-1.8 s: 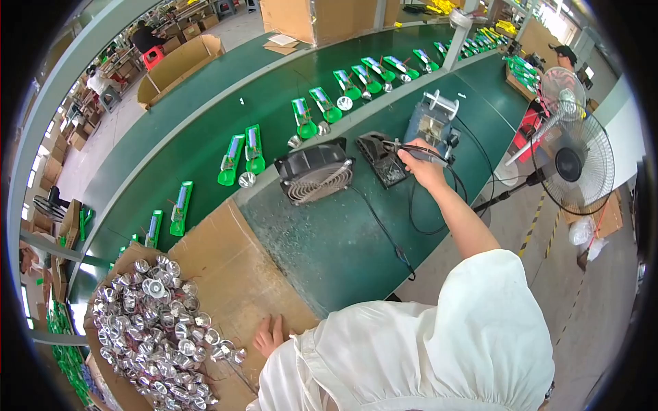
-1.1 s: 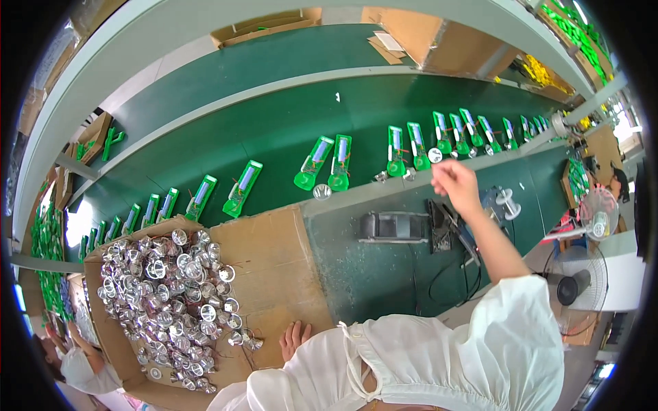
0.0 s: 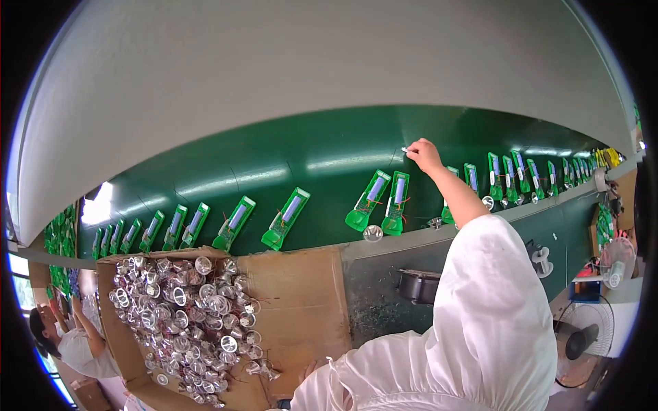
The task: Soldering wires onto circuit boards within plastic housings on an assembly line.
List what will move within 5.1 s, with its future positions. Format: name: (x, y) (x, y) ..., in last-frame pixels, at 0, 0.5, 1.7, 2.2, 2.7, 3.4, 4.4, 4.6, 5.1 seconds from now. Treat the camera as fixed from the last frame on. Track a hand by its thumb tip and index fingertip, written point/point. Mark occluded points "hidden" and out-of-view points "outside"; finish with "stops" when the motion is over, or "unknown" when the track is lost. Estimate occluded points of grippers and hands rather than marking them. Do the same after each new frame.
small white plastic strip: (405, 150) (407, 164) (405, 170) (409, 169) (406, 170) (415, 170) stops
green housing with battery and circuit board: (368, 200) (368, 200) (368, 200) (368, 200) (368, 200) (368, 200) (297, 264) (298, 288) (299, 299)
green housing with battery and circuit board: (286, 218) (286, 218) (286, 218) (286, 218) (286, 218) (286, 218) (274, 232) (274, 273) (273, 293)
green housing with battery and circuit board: (233, 224) (233, 224) (233, 224) (233, 224) (233, 224) (233, 224) (254, 228) (254, 268) (251, 292)
left hand: (326, 358)/(323, 349) (328, 368)/(325, 360) (323, 363)/(319, 360) (324, 366)/(323, 357) (324, 367)/(322, 358) (322, 364)/(321, 356) (275, 250)/(260, 242) (279, 289)/(261, 282) (292, 323)/(283, 311)
right hand: (408, 152)/(409, 148) (413, 161)/(413, 161) (408, 167)/(415, 164) (409, 165)/(414, 170) (407, 167)/(411, 170) (420, 164)/(425, 161) (304, 294)/(298, 289) (301, 317)/(295, 310) (429, 324)/(429, 321)

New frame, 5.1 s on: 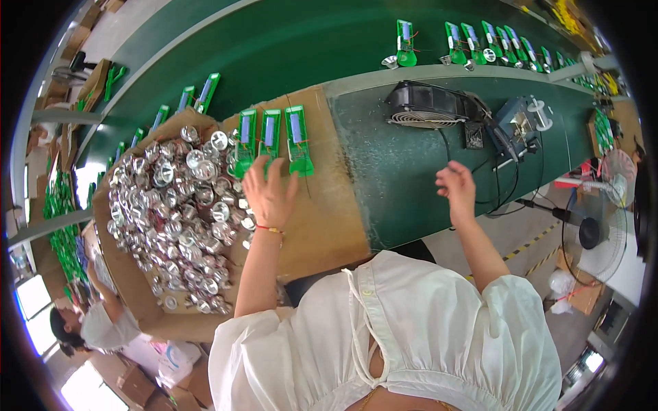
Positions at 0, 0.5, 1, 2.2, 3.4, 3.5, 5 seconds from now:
soldering iron with solder feeder: (499, 136) (497, 124) (519, 164) (391, 208) (392, 206) (392, 206) (390, 213)
green housing with battery and circuit board: (298, 141) (316, 163) (322, 183) stops
left hand: (294, 174)/(281, 157) (334, 198)/(328, 179) (264, 214)/(256, 214) (318, 210)/(316, 208) (324, 210)/(320, 212) (323, 211)/(320, 213) (321, 206)/(318, 208)
right hand: (447, 168)/(447, 166) (493, 119)/(492, 119) (511, 158)/(515, 154) (374, 208)/(376, 202) (378, 205)/(380, 200) (377, 205)/(379, 200) (376, 212)/(378, 205)

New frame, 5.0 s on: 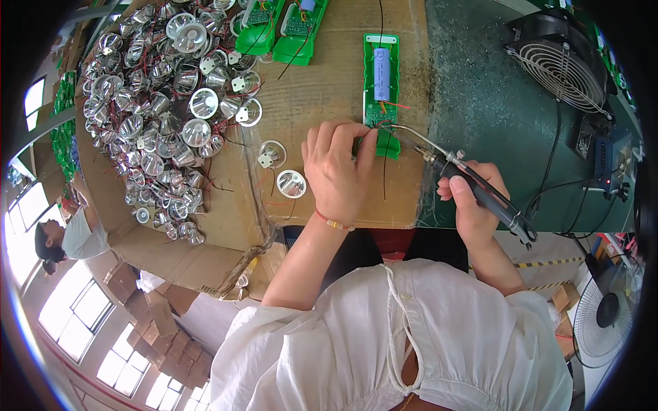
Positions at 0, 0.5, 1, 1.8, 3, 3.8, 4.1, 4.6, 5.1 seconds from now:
soldering iron with solder feeder: (475, 186) (475, 182) (491, 185) (515, 179) (502, 184) (504, 193) (500, 193) (474, 190) (486, 191)
green housing with battery and circuit board: (381, 96) (381, 96) (381, 96) outside hidden hidden hidden hidden hidden
silver reflector cup with wires: (291, 184) (291, 184) (291, 184) hidden (304, 165) (344, 134) (350, 145) (359, 160) (361, 159)
left hand: (370, 131)/(364, 131) (372, 131)/(365, 132) (370, 133)/(363, 134) outside (298, 158)/(298, 171) (352, 142)/(343, 103) (366, 142)/(363, 136) (373, 142)/(370, 140) (378, 141)/(371, 143)
right hand: (456, 175)/(460, 165) (454, 170)/(458, 163) (479, 174)/(479, 166) (503, 166)/(503, 164) (494, 174)/(494, 166) (493, 184)/(494, 176) (487, 184)/(488, 176) (453, 178)/(458, 170) (466, 181)/(470, 172)

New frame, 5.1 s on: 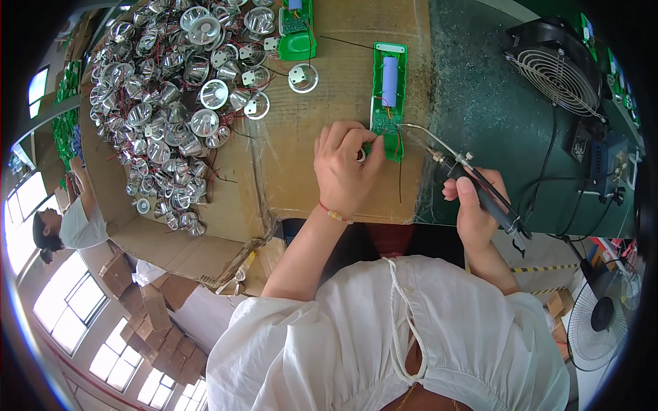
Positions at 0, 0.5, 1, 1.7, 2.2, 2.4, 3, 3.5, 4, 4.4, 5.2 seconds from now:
soldering iron with solder feeder: (480, 188) (477, 188) (477, 188) (470, 179) (472, 173) (477, 176) (498, 178) (515, 169) (510, 157) (494, 174) (482, 182)
green housing with battery and circuit board: (388, 101) (388, 101) (388, 101) (388, 101) (388, 101) (388, 101) (388, 100) outside stops
green housing with battery and circuit board: hidden hidden hidden hidden hidden hidden hidden outside (385, 65) (382, 84) (382, 84)
silver reflector cup with wires: (361, 155) (354, 149) (354, 149) (355, 152) (354, 156) (354, 155) (370, 179) outside stops
left hand: (378, 139)/(372, 141) (371, 145)/(357, 124) (339, 150)/(340, 140) (379, 138)/(372, 136) (376, 137)/(371, 138) (376, 137)/(371, 139) (370, 139)/(364, 139) outside (390, 92)/(369, 50) (322, 94)/(304, 93) (340, 136)/(331, 133)
right hand: (461, 177)/(465, 170) (463, 177)/(467, 171) (462, 179)/(465, 173) (452, 165)/(456, 158) (452, 158)/(452, 156) (458, 163)/(457, 160) (485, 163)/(486, 159) (503, 157)/(504, 155) (503, 148)/(502, 146) (479, 159)/(480, 155) (463, 167)/(464, 163)

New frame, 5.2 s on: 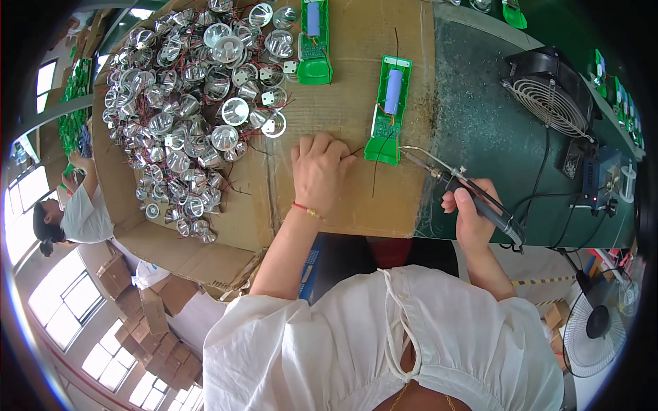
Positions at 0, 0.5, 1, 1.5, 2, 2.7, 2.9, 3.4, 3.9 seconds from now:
soldering iron with solder feeder: (477, 200) (471, 195) (461, 182) (468, 180) (468, 185) (475, 189) (483, 190) (504, 189) (504, 183)
green housing with battery and circuit board: (389, 110) (389, 110) (389, 110) (389, 110) (389, 110) (389, 110) (389, 111) (442, 36) outside
silver reflector cup with wires: hidden (365, 174) (373, 172) (374, 172) (377, 170) (405, 134) (413, 123) (433, 97) outside
left hand: (351, 156)/(342, 152) (373, 149)/(367, 149) (377, 144)/(372, 149) (377, 142)/(371, 149) (383, 147)/(376, 151) (383, 143)/(375, 147) (380, 142)/(372, 146) (411, 70)/(407, 80) outside
right hand: (460, 187)/(461, 183) (452, 181)/(455, 176) (444, 169)/(446, 166) (454, 165)/(452, 163) (451, 172)/(453, 168) (461, 175)/(460, 172) (471, 174)/(470, 172) (492, 175)/(493, 175) (493, 170)/(494, 170)

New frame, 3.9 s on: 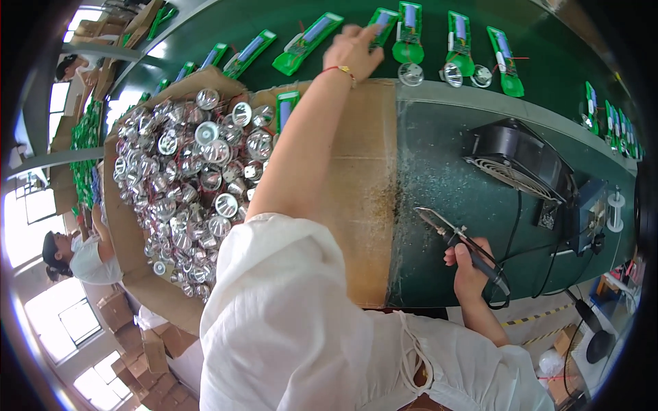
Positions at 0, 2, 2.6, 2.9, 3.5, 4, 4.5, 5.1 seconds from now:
soldering iron with solder feeder: (471, 253) (470, 266) (472, 260) (472, 258) (447, 271) (443, 278) (443, 274) (443, 270)
green housing with battery and circuit board: (378, 30) (341, 305) (360, 214) (351, 212) (351, 212) (359, 212) (371, 209) (371, 209)
silver reflector cup with wires: hidden hidden hidden hidden (337, 277) (353, 275) (363, 270) (370, 271)
left hand: (377, 47)/(373, 19) (353, 294)/(335, 292) (367, 196)/(346, 205) (288, 208)/(280, 209) (337, 243)/(337, 244) (357, 244)/(354, 241) (368, 243)/(365, 245) (371, 241)/(367, 245)
right hand: (460, 242)/(462, 241) (461, 253)/(461, 251) (463, 251)/(463, 249) (466, 250)/(467, 247) (435, 263)/(438, 257) (428, 270)/(434, 261) (431, 267)/(436, 260) (426, 262)/(431, 257)

